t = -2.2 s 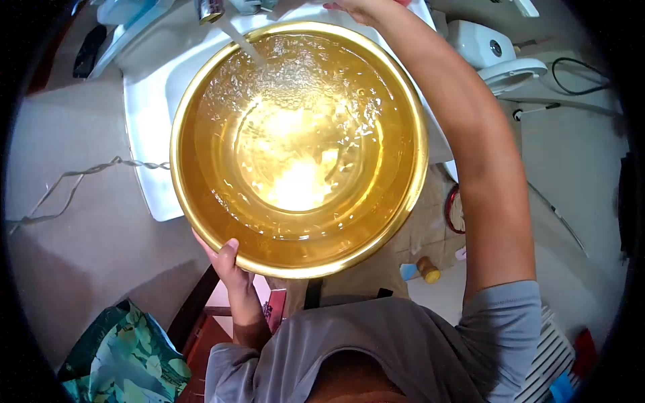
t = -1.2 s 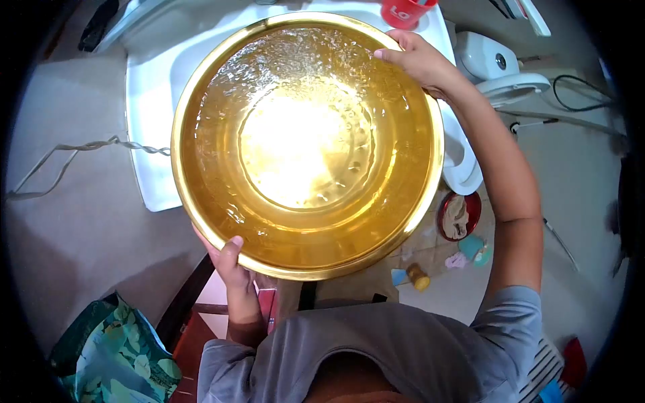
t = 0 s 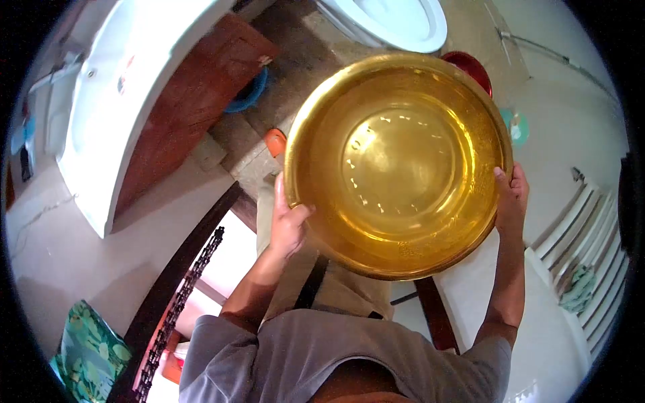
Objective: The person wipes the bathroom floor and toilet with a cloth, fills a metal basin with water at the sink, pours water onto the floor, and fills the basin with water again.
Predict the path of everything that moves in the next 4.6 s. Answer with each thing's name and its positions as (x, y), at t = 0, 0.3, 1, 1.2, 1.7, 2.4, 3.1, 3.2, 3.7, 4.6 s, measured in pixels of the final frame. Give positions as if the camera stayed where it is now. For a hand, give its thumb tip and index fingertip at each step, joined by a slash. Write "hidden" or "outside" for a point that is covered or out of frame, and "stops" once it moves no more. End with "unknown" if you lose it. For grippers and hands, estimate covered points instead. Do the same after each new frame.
gold metal basin: (398, 166) (387, 160) (345, 129) (345, 128) (346, 131) (345, 126) (345, 132) stops
blue plastic basin: (245, 89) (245, 89) (245, 89) (245, 89) (241, 78) (270, 112) stops
bundle of maroon and blue cloths: hidden hidden (245, 74) (245, 74) (245, 74) (265, 105) (301, 96) (324, 91) (358, 106) hidden
left hand: (310, 210)/(294, 166) (335, 166)/(333, 141) (310, 125)/(309, 114) (310, 126)/(309, 116) (256, 102)/(252, 90) (265, 111)/(254, 100) (284, 93)/(290, 81) (311, 83)/(319, 75) (359, 131)/(362, 92) (130, 108)/(117, 97)
right hand: (499, 167)/(495, 157) (446, 169)/(447, 167) (384, 137)/(385, 139) (383, 135)/(385, 137) (385, 128)/(388, 128) (375, 117)/(378, 111) (320, 119)/(331, 83) (337, 114)/(338, 96) (365, 113)/(365, 106) (347, 120)/(343, 109)

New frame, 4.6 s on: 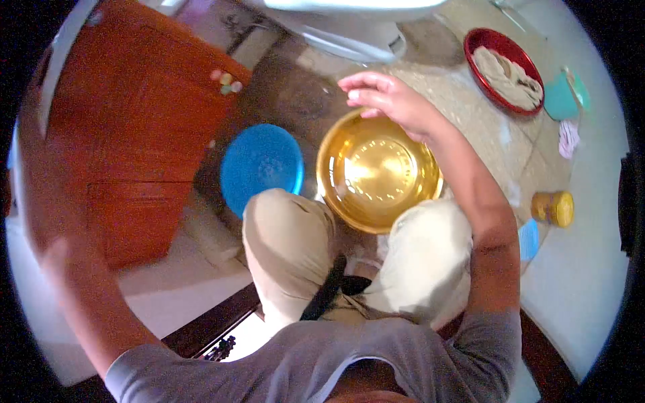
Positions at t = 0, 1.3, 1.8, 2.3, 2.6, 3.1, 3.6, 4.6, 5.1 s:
gold metal basin: (379, 170) (366, 161) (337, 162) (313, 170) (305, 170) (304, 171) (298, 170) (333, 126) outside
left hand: (45, 132)/(41, 122) (319, 175)/(316, 171) (298, 184)/(297, 179) (283, 197)/(282, 192) (279, 193)/(279, 190) (278, 192)/(278, 191) (280, 194)/(282, 194) (285, 160)/(281, 153) (119, 130)/(138, 108)
right hand: (349, 97)/(340, 88) (425, 155)/(428, 149) (401, 130)/(401, 120) (366, 117)/(364, 107) (355, 114)/(350, 103) (347, 111)/(342, 103) (321, 107)/(319, 103) (409, 100)/(407, 90) unknown

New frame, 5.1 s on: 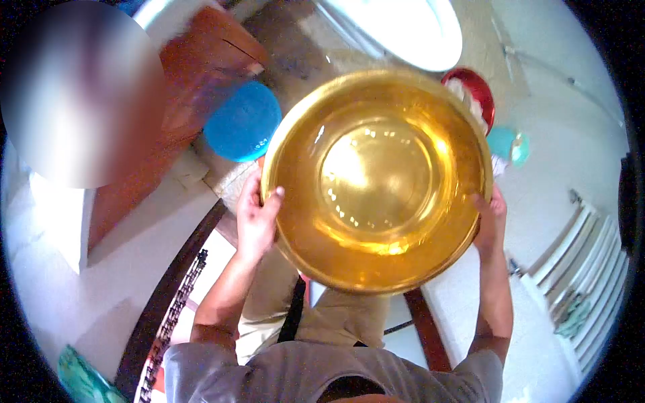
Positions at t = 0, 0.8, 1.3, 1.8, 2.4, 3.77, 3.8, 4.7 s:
gold metal basin: (377, 181) (24, 257) (41, 208) (49, 193) (45, 194) (45, 196) (45, 196) (55, 182)
left hand: (279, 189)/(274, 166) (40, 300)/(39, 280) (56, 277)/(50, 265) (55, 277)/(49, 261) (56, 279)/(50, 264) (53, 277)/(49, 262) stops

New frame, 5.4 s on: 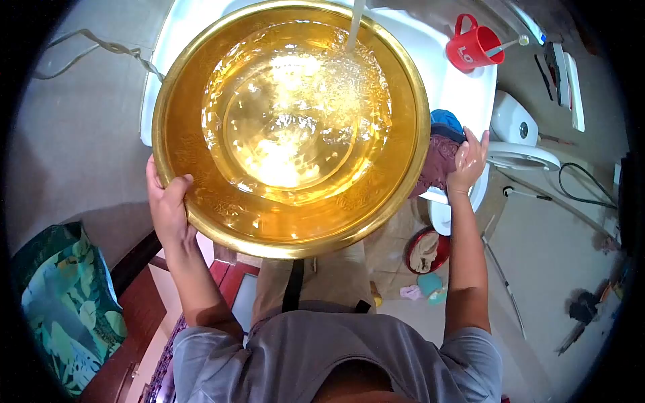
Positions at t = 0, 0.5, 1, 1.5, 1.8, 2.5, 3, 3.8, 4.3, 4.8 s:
right hand: (465, 143)/(466, 128) (466, 143)/(465, 128) (465, 142)/(466, 128) (466, 142)/(465, 128) (466, 143)/(465, 129) (466, 142)/(465, 129) (466, 143)/(465, 129) (465, 143)/(464, 129) (465, 143)/(465, 129) (474, 134)/(484, 119)

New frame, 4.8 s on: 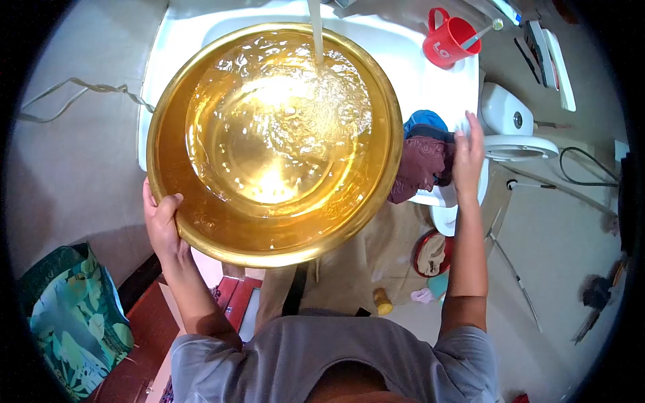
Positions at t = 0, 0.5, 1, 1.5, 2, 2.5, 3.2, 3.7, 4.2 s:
right hand: (458, 131)/(467, 114) (307, 155)/(291, 129) (317, 115)/(310, 102) (283, 63)/(289, 65) (357, 14)/(348, 18) (380, 10)/outside (323, 22)/(313, 30) (371, 4)/(363, 2) (385, 2)/outside

